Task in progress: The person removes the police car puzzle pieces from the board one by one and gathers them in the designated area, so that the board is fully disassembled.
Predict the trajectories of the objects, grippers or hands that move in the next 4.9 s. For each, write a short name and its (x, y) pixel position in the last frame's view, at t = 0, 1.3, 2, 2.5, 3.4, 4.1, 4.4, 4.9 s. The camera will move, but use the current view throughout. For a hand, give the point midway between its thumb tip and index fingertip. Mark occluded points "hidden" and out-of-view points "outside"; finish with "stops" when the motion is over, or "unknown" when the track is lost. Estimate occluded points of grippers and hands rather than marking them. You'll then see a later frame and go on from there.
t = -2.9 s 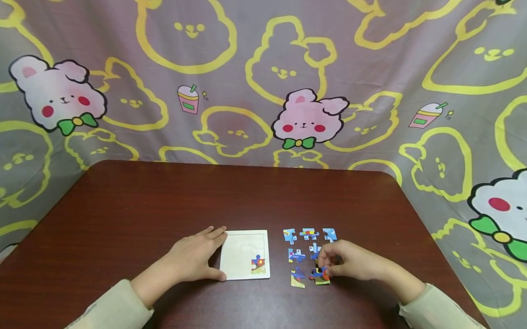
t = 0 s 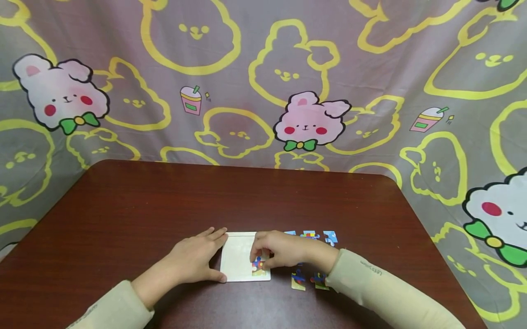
blue, red and yellow corner puzzle piece: (259, 267) (258, 266) (263, 261) (277, 259) (305, 258) (321, 260) (329, 264) (341, 270)
right hand: (255, 267) (255, 266) (260, 261) (273, 258) (302, 256) (320, 259) (326, 262) (337, 269)

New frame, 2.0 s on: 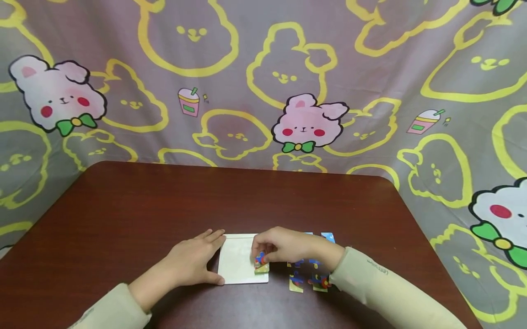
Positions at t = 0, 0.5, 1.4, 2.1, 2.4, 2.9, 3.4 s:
blue, red and yellow corner puzzle piece: (261, 263) (275, 261) (303, 260) (319, 262) (327, 265) (339, 272) (343, 279)
right hand: (258, 263) (271, 260) (300, 258) (317, 261) (324, 263) (335, 271) (340, 277)

